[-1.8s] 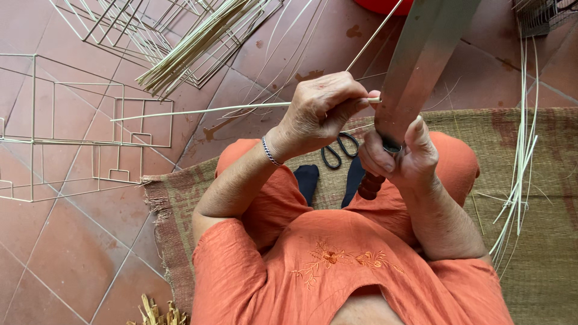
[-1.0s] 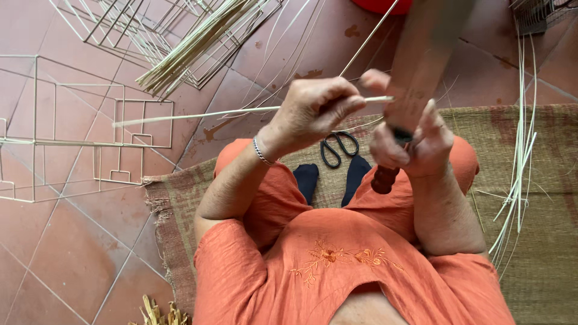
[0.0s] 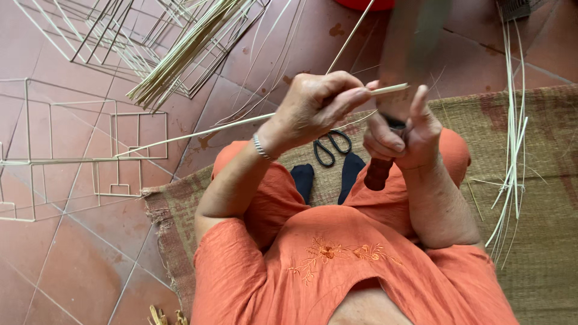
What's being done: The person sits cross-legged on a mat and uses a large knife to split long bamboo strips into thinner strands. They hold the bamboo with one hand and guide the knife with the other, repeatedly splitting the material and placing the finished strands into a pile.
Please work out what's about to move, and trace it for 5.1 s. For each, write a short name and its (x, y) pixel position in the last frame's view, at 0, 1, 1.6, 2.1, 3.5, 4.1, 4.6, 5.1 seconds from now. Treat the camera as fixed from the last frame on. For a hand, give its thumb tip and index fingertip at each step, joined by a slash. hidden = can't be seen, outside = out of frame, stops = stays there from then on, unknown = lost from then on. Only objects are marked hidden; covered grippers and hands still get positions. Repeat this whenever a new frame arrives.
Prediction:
large knife with wooden handle: (406, 68) (421, 45) (403, 92) (368, 33) (313, 55) (289, 64) (304, 49) (257, 82)
long pale bamboo strip: (266, 116) (284, 117) (370, 59) (323, 62) (286, 71) (245, 52) (189, 125) (203, 99)
left hand: (363, 96)/(362, 96) (387, 74)/(382, 67) (383, 53)/(377, 37) (295, 66)/(291, 63) (189, 15)/(189, 13) (261, 54)/(266, 55) (137, 138)/(152, 138) (152, 118)/(170, 110)
right hand: (429, 86)/(369, 89) (453, 60)/(396, 79) (402, 33)/(375, 76) (387, 7)/(364, 46) (329, 45)/(312, 65) (298, 49)/(290, 69) (313, 32)/(294, 47) (263, 71)/(265, 86)

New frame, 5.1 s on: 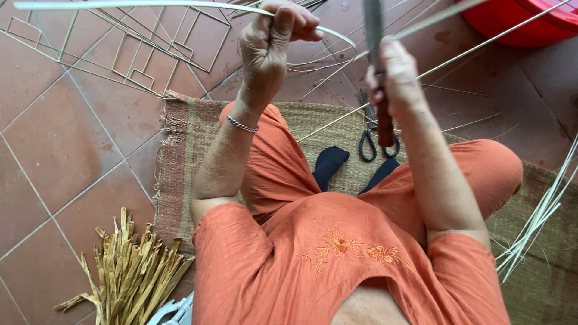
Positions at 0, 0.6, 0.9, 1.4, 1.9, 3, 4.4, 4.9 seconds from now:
large knife with wooden handle: (375, 45) (339, 43) (363, 42) (324, 52) (342, 50) outside outside outside
long pale bamboo strip: (325, 30) (332, 39) (312, 63) (312, 59) (290, 75) (383, 5) (407, 78) (427, 11)
left hand: (285, 17)/(301, 19) (337, 33)/(340, 38) (283, 48)/(291, 54) (292, 43)/(299, 50) (246, 67)/(255, 74) (379, 23)/(373, 1) (408, 76)/(405, 79) (419, 15)/(418, 14)
right hand: (391, 37)/(376, 54) (353, 43)/(342, 56) (375, 31)/(359, 45) (335, 56)/(330, 69) (349, 49)/(341, 62) (416, 7)/outside outside outside

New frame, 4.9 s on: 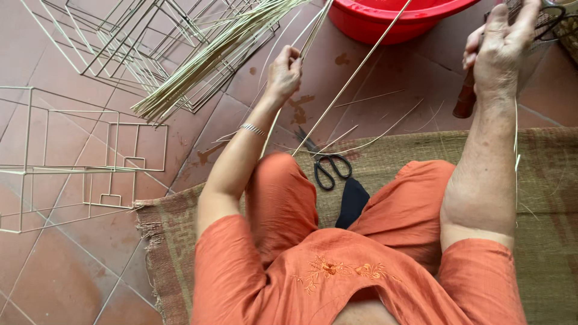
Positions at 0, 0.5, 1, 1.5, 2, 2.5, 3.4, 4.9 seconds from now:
large knife with wooden handle: (492, 32) (495, 27) (466, 25) (394, 73) (355, 86) (361, 91) stops
long pale bamboo strip: (303, 52) (310, 43) (282, 93) (267, 137) (255, 134) (254, 132) (254, 132) (252, 147)
left hand: (298, 58)/(298, 57) (301, 52)/(308, 50) (271, 100)/(280, 94) (338, 91)/(342, 84) (331, 103)/(335, 96) (331, 107)/(334, 102) (333, 108)/(332, 108) (329, 111)/(327, 112)
right hand: (501, 17)/outside (534, 10)/(491, 16) (501, 11)/(451, 47) (415, 86)/(369, 73) (381, 110)/(338, 90) (386, 106)/(336, 96) (384, 105)/(336, 100) (381, 102)/(334, 102)

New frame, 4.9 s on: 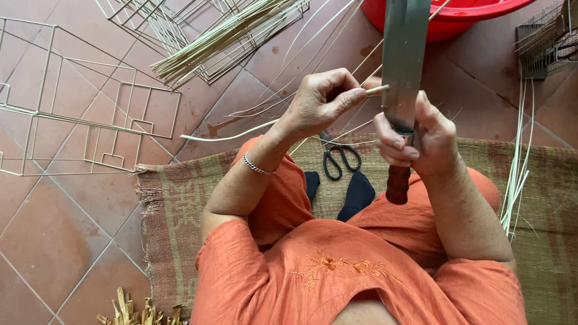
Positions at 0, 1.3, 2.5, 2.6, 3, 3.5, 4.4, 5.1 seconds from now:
large knife with wooden handle: (402, 77) (398, 77) (425, 236) (424, 235) (441, 125) (499, 70) (375, 74) (368, 63)
long pale bamboo strip: (275, 121) (283, 122) (307, 139) (308, 140) (311, 159) (346, 146) (346, 96) (334, 94)
left hand: (364, 94)/(360, 96) (367, 94)/(361, 96) (360, 232)/(368, 229) (361, 233)/(369, 230) (362, 218)/(366, 204) (347, 147)/(337, 144) (346, 102)/(324, 106) (324, 95)/(305, 98)
right hand: (427, 90)/(374, 84) (420, 92)/(375, 94) (443, 229)/(388, 248) (443, 231)/(387, 248) (474, 189)/(413, 199) (543, 72)/(478, 81) (412, 101)/(375, 99) (399, 89)/(359, 91)

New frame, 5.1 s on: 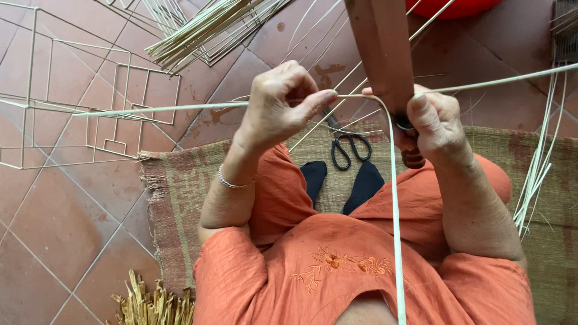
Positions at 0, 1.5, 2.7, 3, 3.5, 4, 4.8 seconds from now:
large knife with wooden handle: (388, 63) (479, 20) (394, 44) (392, 47) (410, 43) (427, 47) (399, 65)
long pale bamboo strip: (348, 96) (335, 56) (383, 54) (390, 55) (390, 62) (367, 73) (386, 77)
left hand: (337, 95)/(316, 98) (338, 52)/(310, 58) (379, 56)/(366, 69) (382, 55)/(360, 63) (368, 57)/(345, 67) (362, 66)/(342, 71) (376, 55)/(362, 58)
right hand: (423, 95)/(376, 92) (513, 5)/(462, 16) (412, 48)/(388, 63) (408, 50)/(387, 71) (424, 34)/(398, 47) (440, 35)/(414, 47) (410, 52)/(393, 68)

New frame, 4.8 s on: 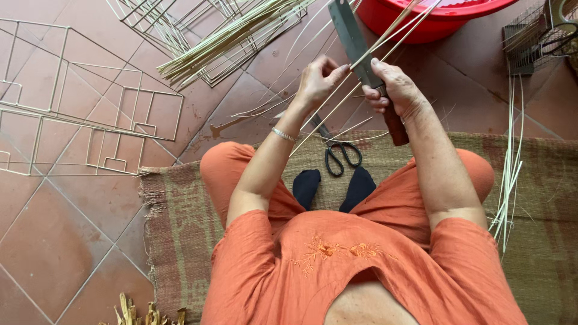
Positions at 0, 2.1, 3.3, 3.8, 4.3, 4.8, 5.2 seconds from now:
large knife with wooden handle: (367, 70) (363, 98) (476, 66) (473, 73) (479, 71) (478, 62) (505, 53)
long pale bamboo strip: (352, 67) (278, 53) (360, 7) stops
long thin bamboo strip: (338, 86) (338, 86) (338, 86) (338, 86) (353, 60) (364, 51) (381, 32)
left hand: (347, 66)/(335, 69) (285, 26)/(287, 32) (295, 47)/(293, 27) (355, 73)/(352, 64) (357, 77)/(356, 75) (359, 57)/(355, 45) (372, 41)/(379, 32)
right hand: (374, 58)/(362, 74) (366, 120)/(357, 92) (492, 65)/(472, 60) (495, 65)/(467, 79) (508, 62)/(471, 58) (504, 60)/(466, 52) (538, 53)/(493, 38)

